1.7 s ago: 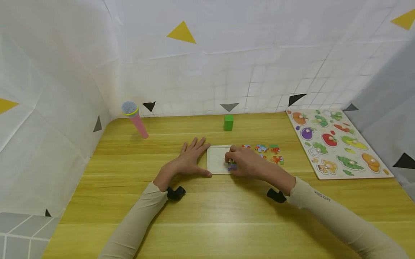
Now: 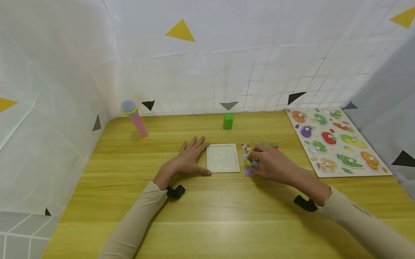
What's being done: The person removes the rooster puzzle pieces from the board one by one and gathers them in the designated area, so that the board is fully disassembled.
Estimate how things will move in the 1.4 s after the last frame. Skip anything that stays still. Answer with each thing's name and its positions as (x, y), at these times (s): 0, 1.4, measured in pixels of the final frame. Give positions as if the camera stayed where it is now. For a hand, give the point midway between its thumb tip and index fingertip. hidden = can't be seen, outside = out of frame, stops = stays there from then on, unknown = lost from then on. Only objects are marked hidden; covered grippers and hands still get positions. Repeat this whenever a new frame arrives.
purple and green jigsaw piece: (255, 164) (281, 169)
right hand: (254, 167) (280, 172)

